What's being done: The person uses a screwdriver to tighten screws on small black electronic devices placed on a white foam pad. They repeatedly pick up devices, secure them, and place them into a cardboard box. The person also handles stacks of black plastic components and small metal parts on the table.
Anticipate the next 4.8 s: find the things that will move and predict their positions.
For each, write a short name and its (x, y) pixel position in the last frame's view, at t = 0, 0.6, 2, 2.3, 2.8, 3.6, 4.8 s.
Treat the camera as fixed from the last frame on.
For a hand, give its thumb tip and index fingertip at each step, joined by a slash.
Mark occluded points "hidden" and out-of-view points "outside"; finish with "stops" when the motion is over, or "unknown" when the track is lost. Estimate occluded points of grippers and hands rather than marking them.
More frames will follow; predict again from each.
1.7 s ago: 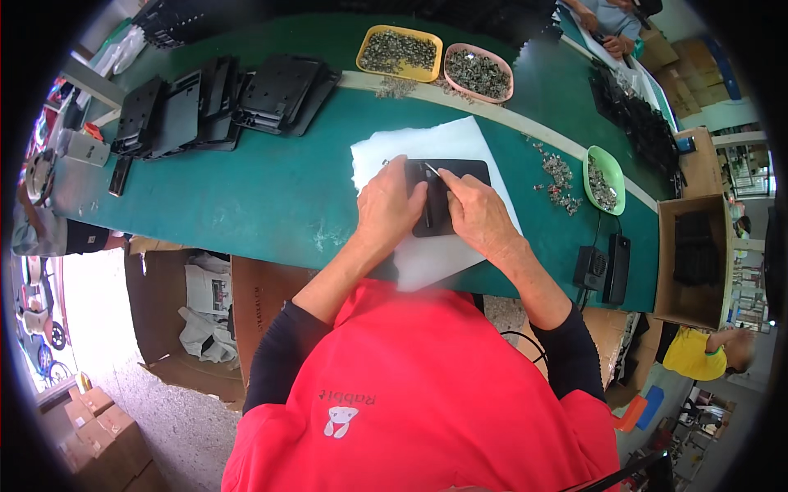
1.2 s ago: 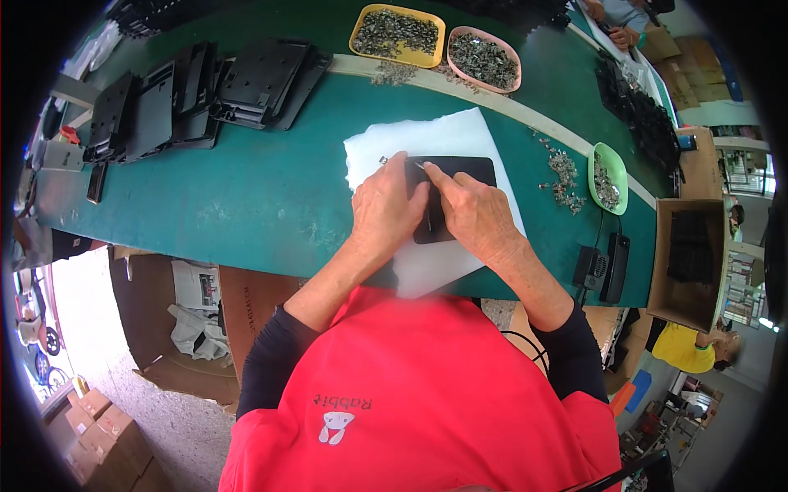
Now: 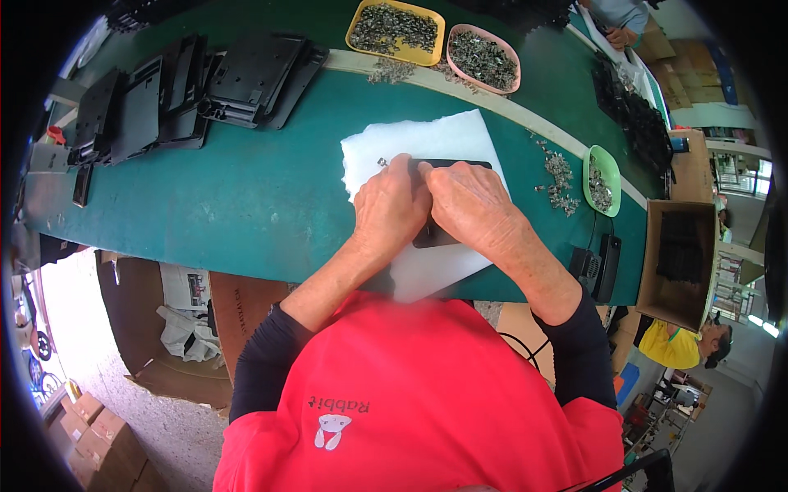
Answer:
small screwdriver with pale yellow handle: hidden (421, 170) (429, 170) (429, 170) (428, 169) hidden (477, 161)
left hand: (423, 180)/(407, 174) (422, 182)/(405, 171) (418, 178)/(401, 158) (419, 180)/(401, 161) (420, 180)/(403, 162) (420, 179)/(398, 158) (400, 175)/(393, 175)
right hand: (439, 190)/(443, 186) (437, 205)/(436, 175) (448, 198)/(437, 163) (455, 198)/(437, 166) (444, 200)/(441, 172) (453, 173)/(445, 171) (460, 176)/(476, 172)

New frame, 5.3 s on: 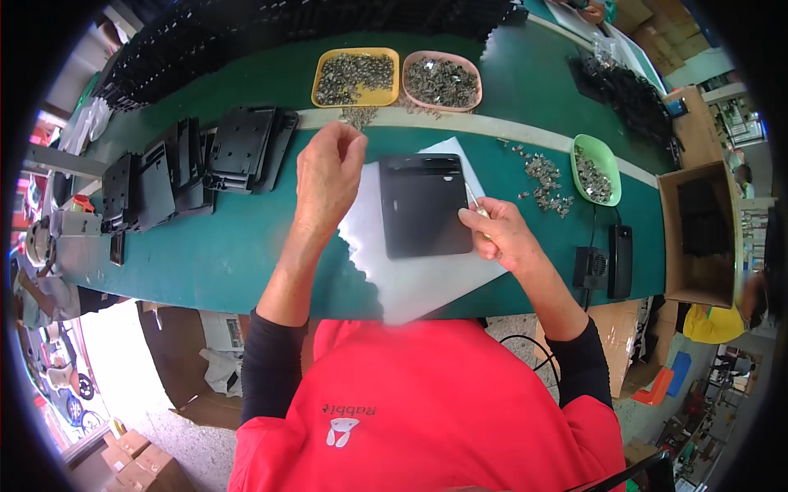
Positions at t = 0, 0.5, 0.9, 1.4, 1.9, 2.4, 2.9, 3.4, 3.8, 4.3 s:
black plastic device panel: (426, 205) (410, 214) (407, 217) (405, 215) (405, 215) (403, 215) (402, 217) (388, 237) (395, 235) (395, 234)
small screwdriver with pale yellow handle: (478, 207) (461, 222) (454, 225) (453, 223) (451, 223) (446, 225) (447, 225) (463, 227) (419, 112) (441, 133)
left hand: (359, 137)/(356, 141) (368, 183)/(365, 182) (365, 183)/(365, 180) (362, 184)/(362, 180) (362, 185)/(359, 179) (367, 181)/(365, 178) (366, 181)/(359, 179) (388, 195)/(377, 189) (396, 195)/(389, 185) (397, 192)/(393, 179)
right hand: (463, 213)/(468, 220) (439, 230)/(449, 236) (433, 237)/(446, 243) (434, 234)/(445, 239) (434, 236)/(444, 239) (427, 236)/(437, 240) (430, 239)/(440, 244) (451, 238)/(452, 249) (412, 114)/(416, 110) (422, 138)/(420, 137)

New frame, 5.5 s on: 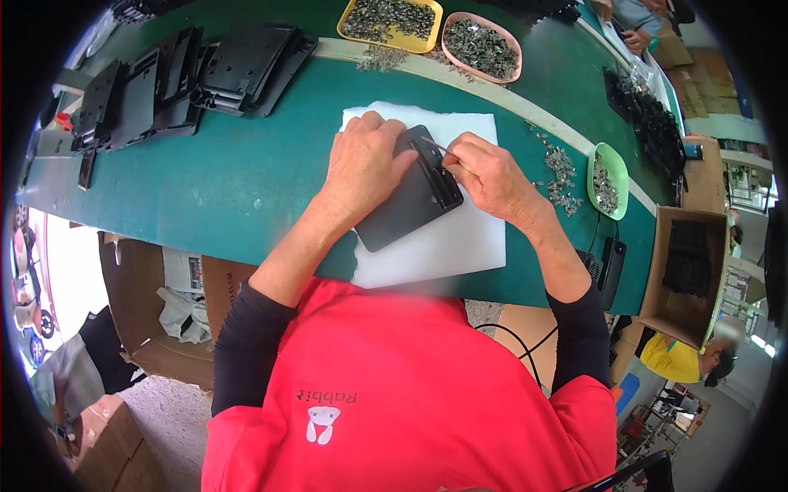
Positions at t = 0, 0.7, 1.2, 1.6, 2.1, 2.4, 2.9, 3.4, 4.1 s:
small screwdriver with pale yellow handle: (451, 154) (450, 162) (448, 155) (458, 149) (446, 176) (443, 177) (433, 164) (422, 152) hidden
right hand: (455, 164)/(458, 161) (451, 169)/(452, 163) (448, 164)/(448, 159) (447, 164)/(448, 155) (466, 212)/(454, 176) (465, 211)/(450, 176) (455, 197)/(452, 186) (448, 179)/(435, 158) (429, 161)/(434, 172)

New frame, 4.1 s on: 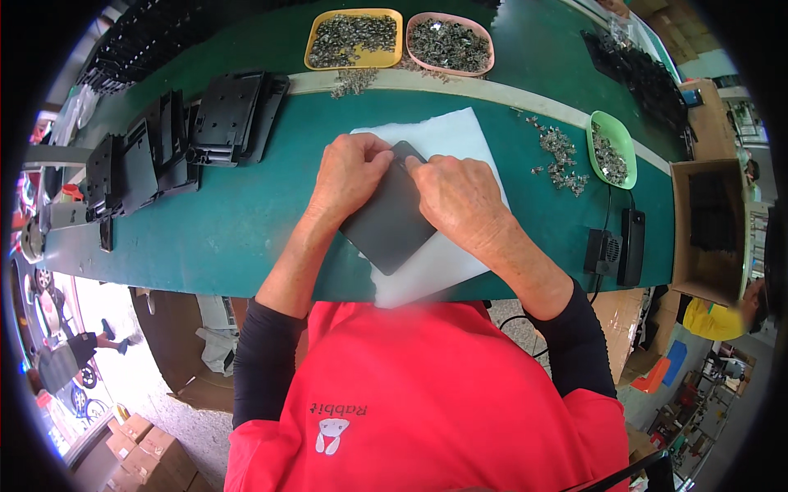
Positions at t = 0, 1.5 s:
right hand: (420, 172)/(429, 181) (430, 196)/(418, 166)

